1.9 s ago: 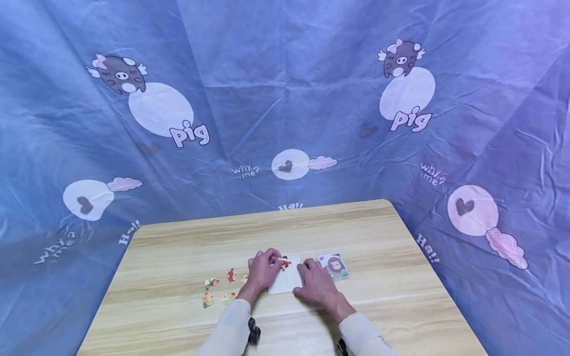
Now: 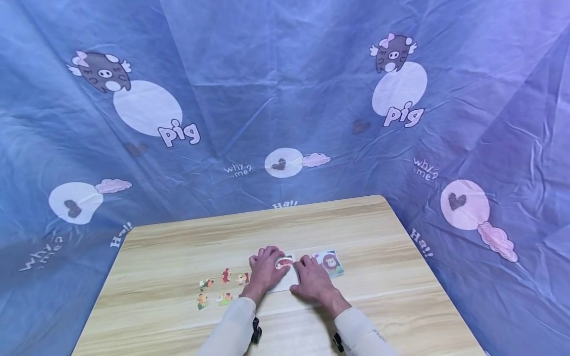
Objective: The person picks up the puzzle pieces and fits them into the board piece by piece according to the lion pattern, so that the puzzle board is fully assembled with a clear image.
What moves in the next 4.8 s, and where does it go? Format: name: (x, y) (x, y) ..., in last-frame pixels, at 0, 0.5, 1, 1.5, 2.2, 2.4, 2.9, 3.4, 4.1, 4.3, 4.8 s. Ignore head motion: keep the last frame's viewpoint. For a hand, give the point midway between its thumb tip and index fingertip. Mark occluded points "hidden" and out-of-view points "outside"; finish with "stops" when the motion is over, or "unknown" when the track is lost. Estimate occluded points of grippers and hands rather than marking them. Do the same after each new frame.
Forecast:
left hand: (291, 264) (292, 264) (291, 263) (285, 261) (268, 264) (264, 265) (251, 264) (238, 269) (222, 279) (218, 282) (212, 286)

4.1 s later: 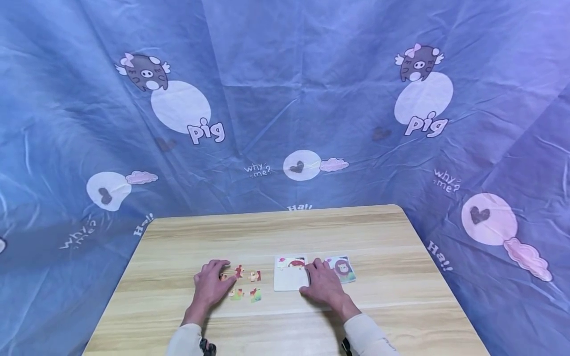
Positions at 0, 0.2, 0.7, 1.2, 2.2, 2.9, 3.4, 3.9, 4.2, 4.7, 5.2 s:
green, white and orange puzzle piece: (223, 277) (223, 277) (223, 277) (223, 277) (218, 273) (229, 269) (249, 269) (271, 270) (279, 272) stops
left hand: (236, 273) (232, 275) (226, 279) (221, 277) (216, 277) (230, 269) (249, 270) (271, 271) (279, 272) stops

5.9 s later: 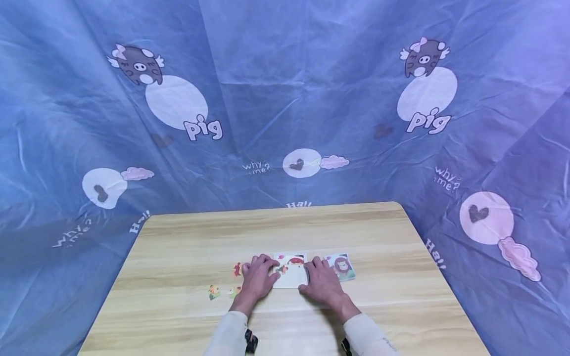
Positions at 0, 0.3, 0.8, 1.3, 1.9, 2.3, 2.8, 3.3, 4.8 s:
left hand: (284, 272) (284, 270) (284, 270) (284, 269) (288, 264) (285, 271) (287, 263) (280, 260) (242, 271)

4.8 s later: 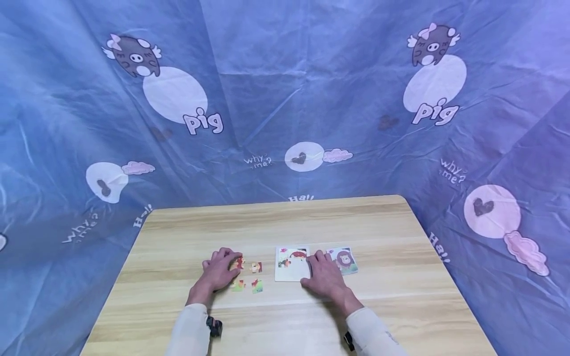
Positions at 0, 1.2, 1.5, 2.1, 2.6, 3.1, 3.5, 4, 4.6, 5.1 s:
red mane puzzle piece: (240, 263) (240, 264) (240, 265) (253, 264) (277, 270) (290, 270) (294, 268) stops
left hand: (245, 265) (243, 270) (242, 267) (256, 265) (280, 270) (292, 270) (296, 268) (297, 264) (300, 267) (302, 269)

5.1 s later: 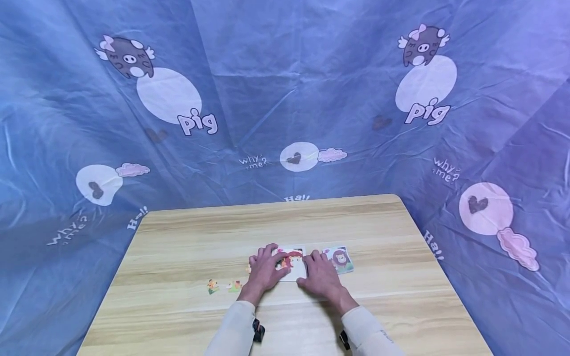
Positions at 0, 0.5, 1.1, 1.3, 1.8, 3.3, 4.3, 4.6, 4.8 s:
lion face puzzle piece: (251, 263) (251, 263) (251, 263) (251, 263) (251, 263) (250, 270) (279, 267) (283, 267) (288, 268)
left hand: (294, 264) (292, 263) (275, 263) (271, 263) (262, 266) (255, 273) (281, 267) (285, 267) (289, 267)

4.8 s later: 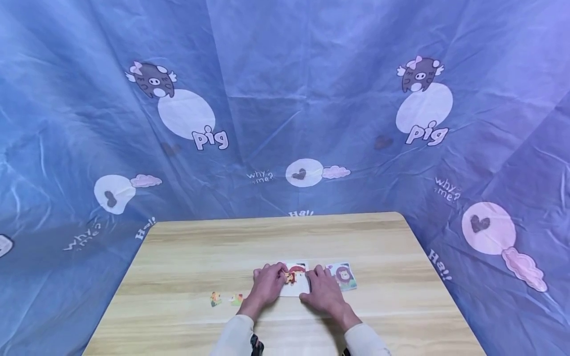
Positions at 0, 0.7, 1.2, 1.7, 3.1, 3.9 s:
left hand: (291, 277) (300, 279) (303, 277) (305, 279) (295, 289) (261, 295)

